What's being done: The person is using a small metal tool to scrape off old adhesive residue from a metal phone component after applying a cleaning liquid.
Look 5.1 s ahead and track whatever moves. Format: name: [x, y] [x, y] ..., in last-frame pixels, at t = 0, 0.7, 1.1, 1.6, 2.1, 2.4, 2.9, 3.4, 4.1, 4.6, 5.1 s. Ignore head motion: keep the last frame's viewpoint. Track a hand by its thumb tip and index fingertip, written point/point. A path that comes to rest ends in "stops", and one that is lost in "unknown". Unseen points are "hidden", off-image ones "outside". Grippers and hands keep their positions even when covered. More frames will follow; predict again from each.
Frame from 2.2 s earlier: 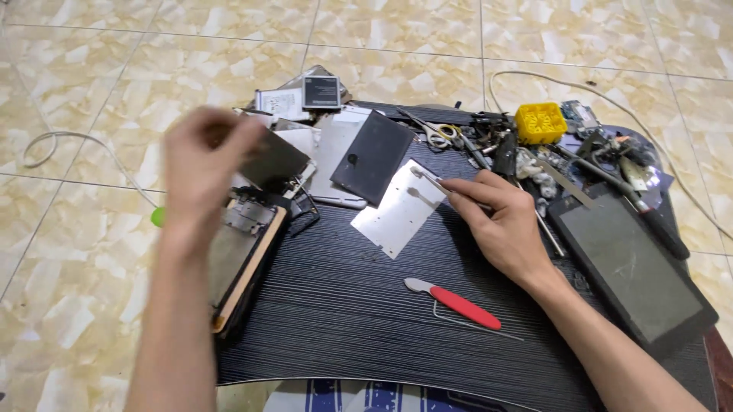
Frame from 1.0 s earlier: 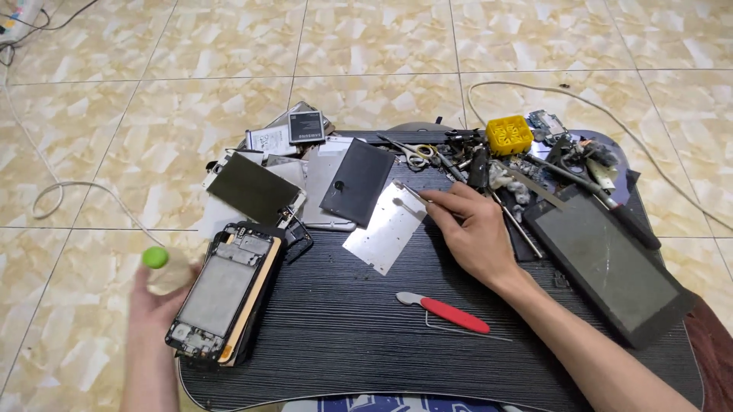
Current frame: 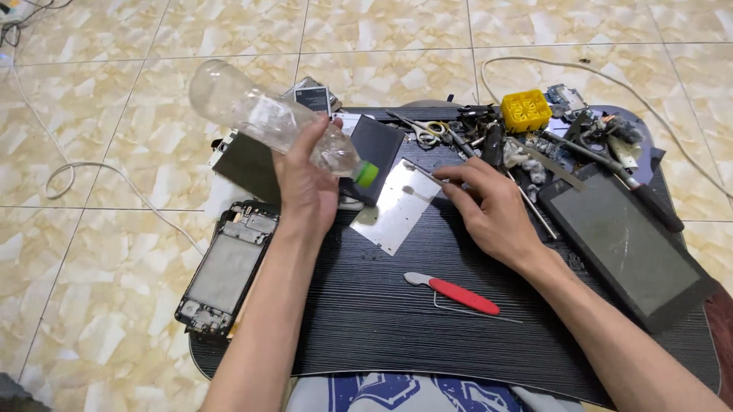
clear plastic bottle with green cap: [281, 122] [328, 116] [333, 107] [345, 103] [356, 91] [362, 81] [368, 69] [369, 67] [348, 79] [361, 60] [368, 59]
metal tweezers: [435, 181] [456, 164] stops
left hand: [329, 113]/[301, 103] [384, 132]/[363, 120] [359, 94]/[358, 95] [361, 94]/[360, 99] [373, 74]/[374, 84] [374, 78]/[380, 96] [385, 69]/[393, 76] [387, 66]/[389, 79] [364, 82]/[369, 92] [378, 55]/[380, 69] [384, 47]/[387, 72]
right hand: [448, 187]/[433, 173] [469, 170]/[457, 159] stops

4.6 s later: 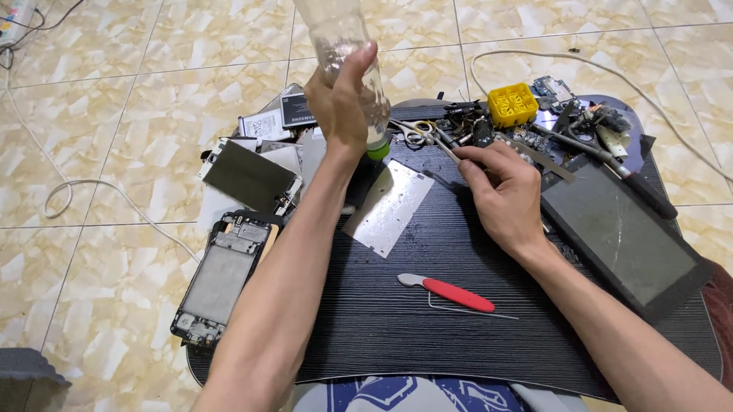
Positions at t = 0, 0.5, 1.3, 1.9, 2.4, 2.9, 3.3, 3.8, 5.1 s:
clear plastic bottle with green cap: [346, 55] [353, 54] [137, 145] [149, 241] [160, 254] stops
metal tweezers: [452, 154] [449, 155] [455, 156] [452, 154] [451, 154] [449, 151] [441, 155] [416, 164] [405, 181]
black phone frame with grey inner plate: [220, 280] [220, 280] [220, 280] [193, 263] hidden hidden hidden hidden hidden
orange-backed phone screen: [267, 246] [267, 246] [267, 246] [222, 271] [197, 267] stops
small grey cotton wad: hidden hidden hidden hidden hidden hidden hidden [394, 154] [386, 177]
left hand: [367, 50]/[371, 64] [373, 42]/[377, 68] [124, 128]/[161, 128] [160, 236]/[178, 219] [165, 251]/[190, 239] [193, 262]/[169, 263] [129, 189]/[125, 183] [351, 132]/[355, 130] [359, 146]/[353, 136]
right hand: [465, 165]/[456, 154] [462, 165]/[454, 154] [466, 165]/[459, 154] [464, 165]/[457, 153] [465, 161]/[455, 146] [465, 159]/[455, 146] [453, 166]/[441, 154] [435, 180]/[421, 158] [430, 188]/[415, 177]

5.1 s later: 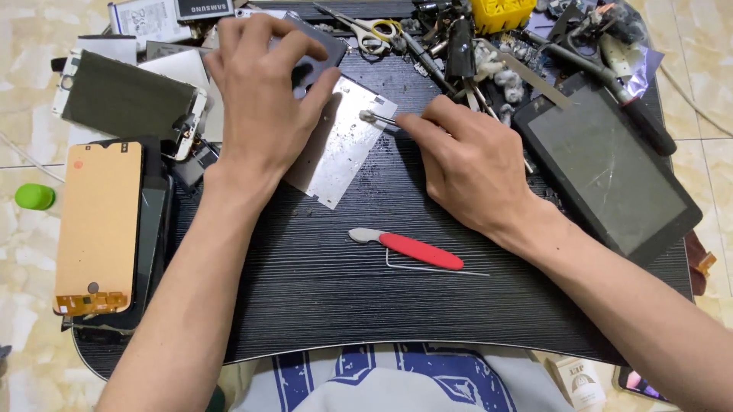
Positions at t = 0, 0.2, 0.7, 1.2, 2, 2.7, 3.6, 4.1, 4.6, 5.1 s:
metal tweezers: [391, 121] [381, 141] [386, 120] [350, 162] [372, 115] [354, 116] [343, 141] [308, 187] [346, 150] [329, 190]
small grey cotton wad: [366, 116] [354, 134] [364, 114] [327, 156] [349, 108] [332, 109] [321, 136] [283, 181] [322, 143] [304, 185]
left hand: [331, 71]/[324, 56] [341, 83]/[327, 47] [345, 86]/[326, 40] [345, 89]/outside [346, 90]/outside [343, 91]/[298, 2] [347, 90]/[302, 5] stops
right hand: [420, 132]/[403, 117] [412, 145]/[389, 132] [406, 136]/[390, 124] [392, 165]/[362, 150] [394, 134]/[373, 124] [379, 137]/[359, 125] [368, 159]/[344, 150] [354, 187]/[324, 176] [383, 166]/[352, 152] [371, 189]/[342, 177]

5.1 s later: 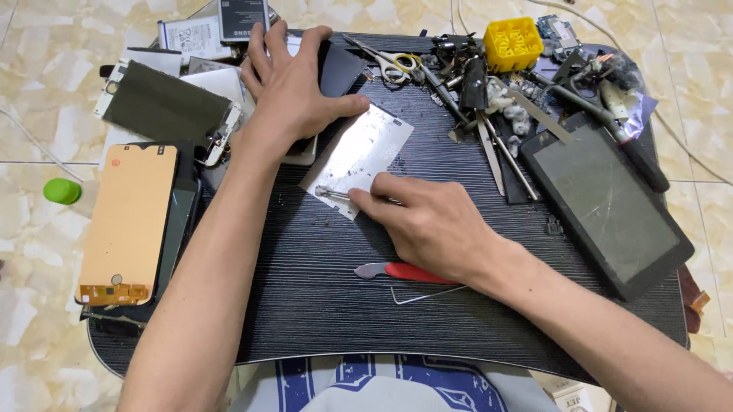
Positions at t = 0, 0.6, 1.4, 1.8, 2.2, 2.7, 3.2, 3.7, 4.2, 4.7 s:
metal tweezers: [345, 197] [342, 187] [393, 158] [402, 146] [403, 143] [404, 140] [410, 138] [409, 133] [408, 136] [416, 131]
dark rectangular phone panel: [337, 73] [337, 73] [337, 73] [325, 108] [319, 112] [300, 92] [294, 94] [245, 107] stops
small grey cotton wad: [322, 191] [323, 182] [370, 151] [381, 137] [383, 135] [383, 132] [389, 129] [390, 124] [387, 127] [395, 123]
left hand: [363, 107]/[325, 31] [364, 108]/[325, 34] [360, 105]/[333, 49] [322, 122]/[339, 83] [320, 129]/[330, 104] [321, 117]/[303, 84] [327, 127]/[322, 78] [317, 165]/[330, 142] [311, 159]/[321, 150] [350, 133]/[346, 102]
right hand: [384, 198]/[357, 185] [381, 193]/[357, 182] [421, 177]/[393, 162] [434, 163]/[411, 145] [435, 158]/[413, 141] [434, 157]/[413, 139] [441, 155]/[419, 135] [441, 151]/[420, 132] [439, 152]/[418, 133] [446, 148]/[426, 132]

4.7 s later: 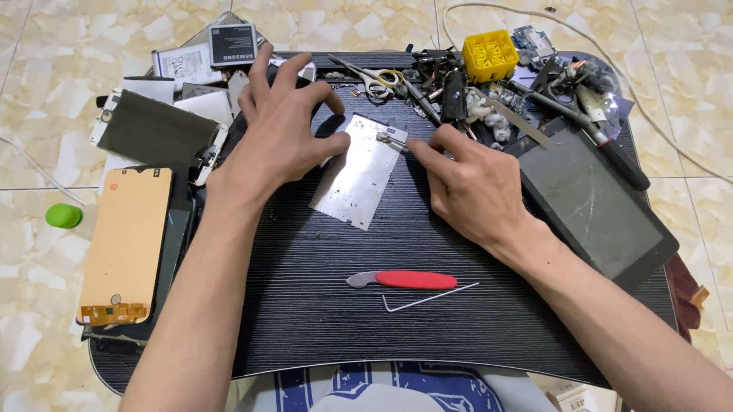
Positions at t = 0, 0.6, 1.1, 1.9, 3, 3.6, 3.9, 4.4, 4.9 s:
metal tweezers: [402, 143] [394, 195] [409, 177] [378, 206] [374, 221] [364, 213] [373, 190] [376, 181] [387, 172]
small grey cotton wad: [381, 136] [372, 188] [387, 170] [357, 201] [350, 216] [339, 212] [348, 183] [351, 172] [353, 177]
left hand: [339, 148]/[334, 118] [345, 148]/[352, 127] [346, 147]/[351, 126] [344, 147]/[351, 126] [347, 148]/[353, 126] [342, 148]/[350, 124] [341, 147]/[344, 121] [341, 173]/[348, 135] [354, 173]/[345, 157]
right hand: [432, 158]/[412, 144] [429, 200]/[406, 186] [435, 195]/[410, 185] [413, 217]/[390, 203] [410, 231]/[380, 220] [397, 224]/[372, 215] [393, 198]/[380, 186] [397, 193]/[382, 180] [403, 189]/[396, 176]

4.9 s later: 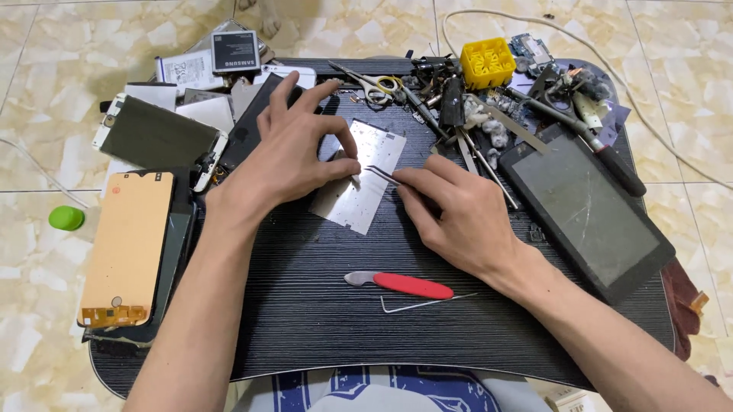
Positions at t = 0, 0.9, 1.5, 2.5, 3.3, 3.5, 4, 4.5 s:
metal tweezers: [388, 176] [379, 184] [395, 155] [383, 143] [370, 150] [366, 148] [354, 176] [348, 175]
small grey cotton wad: [354, 181] [357, 175] [374, 146] [363, 134] [351, 143] [347, 141] [334, 170] [328, 170]
left hand: [355, 177]/[346, 161] [342, 138]/[335, 125] [343, 138]/[332, 121] [328, 143]/[326, 121] [347, 129]/[326, 96] [351, 134]/[323, 80] [352, 132]/[318, 69] [352, 133]/[315, 69]
right hand: [404, 193]/[397, 180] [398, 190]/[392, 180] [411, 163]/[405, 157] [406, 145]/[393, 139] [393, 150]/[381, 147] [387, 153]/[376, 149] [376, 184]/[363, 179] [369, 196]/[348, 184]

